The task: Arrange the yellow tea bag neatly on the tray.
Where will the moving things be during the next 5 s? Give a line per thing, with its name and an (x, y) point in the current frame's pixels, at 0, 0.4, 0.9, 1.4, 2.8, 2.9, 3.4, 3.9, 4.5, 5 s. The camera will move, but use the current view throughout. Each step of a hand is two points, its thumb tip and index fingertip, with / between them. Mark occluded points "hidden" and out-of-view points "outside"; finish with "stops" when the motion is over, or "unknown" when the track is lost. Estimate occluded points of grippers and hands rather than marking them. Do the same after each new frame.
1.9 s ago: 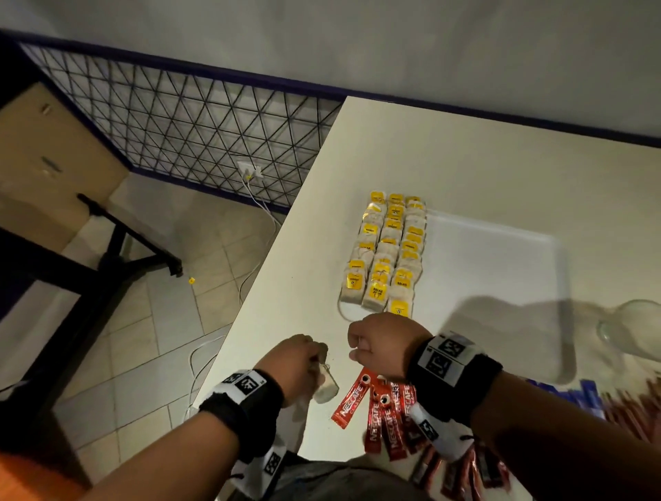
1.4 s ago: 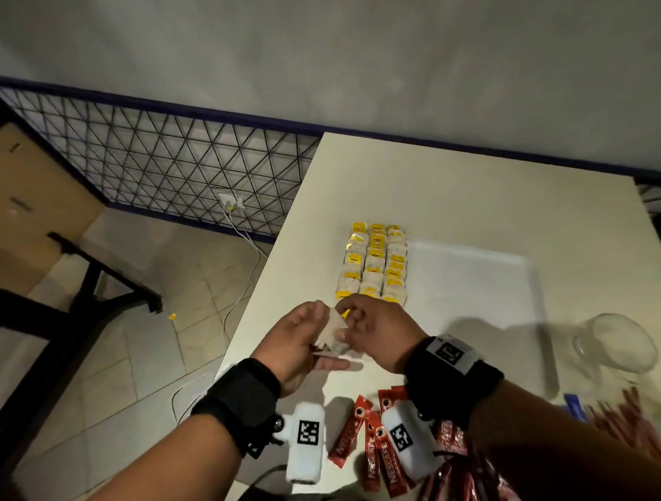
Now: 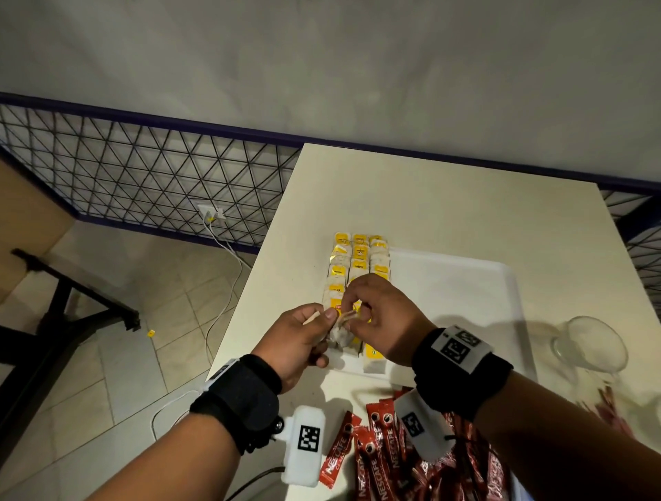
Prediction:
yellow-tagged tea bag: (340, 334) (346, 337) (342, 345) (345, 344) (341, 334) (344, 333) (326, 333) (327, 340) hidden hidden
yellow-tagged tea bag: hidden hidden hidden hidden hidden hidden hidden hidden (291, 323) (334, 326)
left hand: (334, 309)/(326, 326) (290, 307)/(290, 320) (294, 317)/(291, 337) (341, 341)/(338, 355) (338, 328)/(334, 344) (340, 324)/(339, 338) (324, 338)/(316, 345) (321, 349)/(309, 355) (269, 291)/(309, 307) (313, 281)/(355, 305)
right hand: (348, 323)/(342, 312) (350, 334)/(349, 331) (346, 342)/(357, 339) (375, 345)/(371, 329) (361, 324)/(368, 318) (348, 316)/(351, 315) (332, 324)/(331, 322) (330, 334)/(334, 333) (315, 303)/(315, 301) (335, 319)/(328, 297)

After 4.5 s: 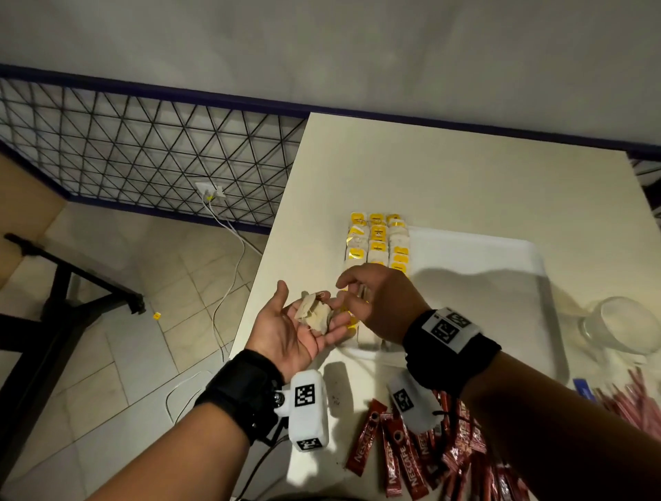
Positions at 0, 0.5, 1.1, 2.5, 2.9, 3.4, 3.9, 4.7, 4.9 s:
yellow-tagged tea bag: (313, 313) (362, 317) (389, 309) (412, 336) (410, 339) (410, 327) (399, 324) (368, 341) (367, 341)
left hand: (287, 279)/(331, 296) (340, 270)/(384, 294) (374, 274)/(405, 283) (363, 337)/(376, 324) (371, 318)/(367, 299) (415, 331)/(410, 323) (407, 336)/(391, 338) (353, 324)/(347, 321) (362, 331)/(355, 325)
right hand: (340, 292)/(339, 289) (362, 309)/(353, 285) (396, 299)/(407, 298) (416, 327)/(424, 327) (412, 333)/(418, 331) (408, 310)/(413, 317) (403, 313)/(404, 316) (398, 331)/(401, 333) (400, 332)/(415, 325)

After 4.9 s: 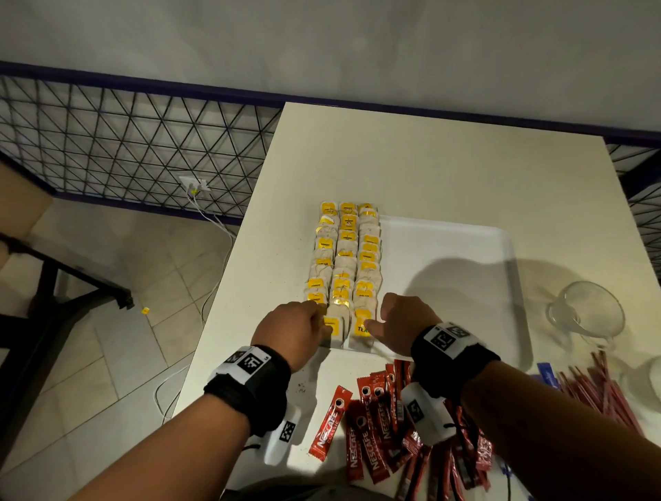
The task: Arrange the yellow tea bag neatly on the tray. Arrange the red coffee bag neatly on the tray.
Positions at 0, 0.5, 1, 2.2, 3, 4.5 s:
bunch of red Nescafe sachets: (362, 429) (362, 429) (362, 429) (376, 415) (367, 386) (357, 300)
left hand: (326, 319)/(320, 314) (334, 329)/(337, 330) (317, 307)/(312, 290) (381, 393)/(350, 386) (372, 385)/(349, 368) (375, 314)/(373, 292)
right hand: (366, 320)/(382, 313) (352, 327)/(382, 330) (362, 304)/(377, 286) (451, 434)/(412, 409) (431, 440)/(408, 412) (377, 324)/(367, 328)

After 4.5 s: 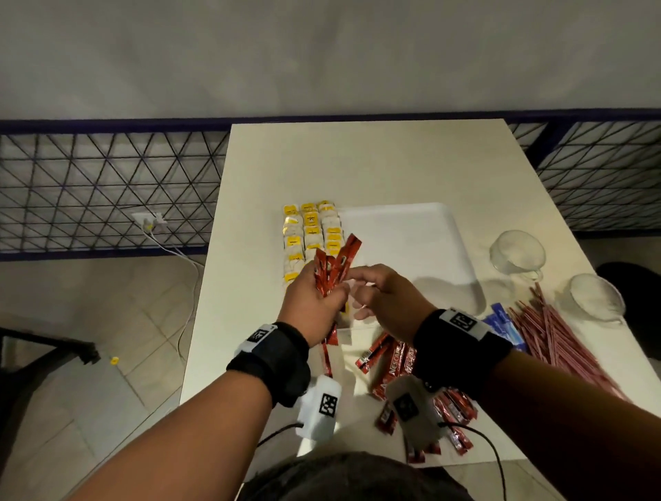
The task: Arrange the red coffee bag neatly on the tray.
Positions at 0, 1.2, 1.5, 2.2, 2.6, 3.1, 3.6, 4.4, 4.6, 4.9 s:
bunch of red Nescafe sachets: (330, 274) (316, 272) (339, 256) (264, 275) (268, 278) (263, 284) (306, 264) (307, 243) (302, 243) (277, 264)
red Nescafe sachet: hidden (364, 270) (380, 262) (364, 214) (359, 213) stops
red Nescafe sachet: hidden hidden hidden hidden hidden hidden (319, 251) (342, 232) (354, 225) (364, 219)
left hand: (348, 282)/(343, 265) (332, 287)/(334, 287) (352, 266)/(353, 267) (280, 285)/(273, 293) (284, 289)/(276, 297) (279, 292)/(271, 303) (328, 270)/(331, 266) (324, 241)/(323, 249) (319, 246)/(315, 259) (294, 266)/(290, 278)
right hand: (351, 288)/(344, 293) (370, 263)/(366, 270) (405, 255)/(402, 255) (381, 209)/(384, 210) (375, 206)/(379, 212) (372, 207)/(379, 214) (320, 232)/(320, 229) (358, 218)/(358, 221) (372, 217)/(370, 220) (379, 214)/(378, 215)

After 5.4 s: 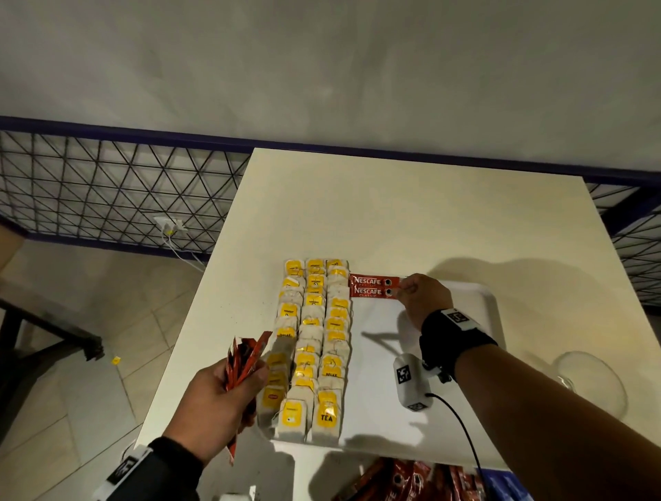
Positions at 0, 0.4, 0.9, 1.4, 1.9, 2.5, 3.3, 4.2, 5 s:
bunch of red Nescafe sachets: (243, 367) (244, 373) (280, 374) (292, 373) (296, 348) (241, 374) (241, 375) (310, 386) (273, 366)
red Nescafe sachet: hidden hidden (296, 349) (345, 353) (358, 347) (377, 305) (375, 301) stops
red Nescafe sachet: hidden hidden hidden hidden hidden hidden hidden (382, 425) (397, 327)
left hand: (264, 374)/(261, 385) (265, 381)/(266, 388) (309, 384)/(303, 391) (326, 378)/(321, 376) (329, 355)/(315, 353) (273, 382)/(252, 387) (268, 387)/(254, 392) (342, 393)/(336, 397) (301, 378)/(292, 377)
right hand: (396, 288)/(400, 286) (393, 286)/(399, 285) (312, 337)/(312, 319) (362, 340)/(367, 344) (386, 337)/(385, 343) (397, 300)/(402, 305) (390, 294)/(407, 299) (369, 369)/(372, 372) (407, 314)/(417, 315)

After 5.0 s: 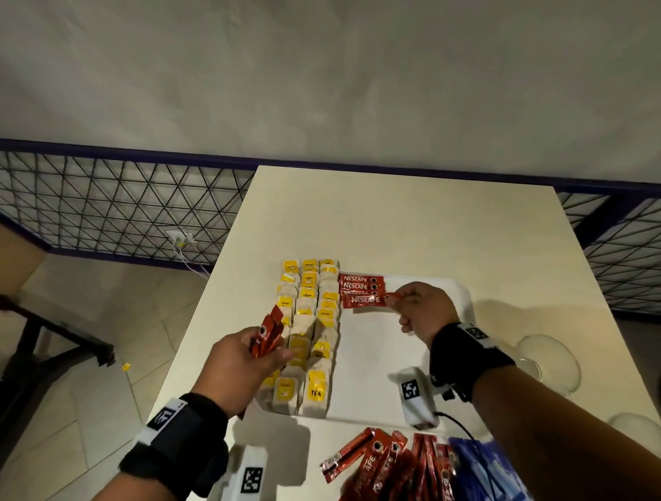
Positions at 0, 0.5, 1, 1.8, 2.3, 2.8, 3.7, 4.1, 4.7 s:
bunch of red Nescafe sachets: (268, 338) (248, 348) (247, 352) (249, 359) (302, 356) (279, 332) (255, 346) (250, 349) (257, 354)
red Nescafe sachet: (368, 301) (357, 299) stops
red Nescafe sachet: hidden hidden hidden hidden (314, 342) (331, 322) (362, 308) stops
left hand: (291, 348)/(283, 347) (268, 360)/(263, 355) (268, 367)/(262, 363) (280, 365)/(268, 371) (327, 354)/(309, 355) (303, 326)/(306, 333) (274, 340)/(273, 351) (270, 345)/(270, 354) (280, 353)/(276, 359)
right hand: (386, 301)/(394, 301) (371, 299)/(382, 305) (371, 299)/(384, 300) (370, 286)/(385, 291) (326, 323)/(329, 332) (358, 304)/(359, 314) (381, 305)/(383, 307) (381, 303)/(383, 306) (376, 289)/(390, 298)

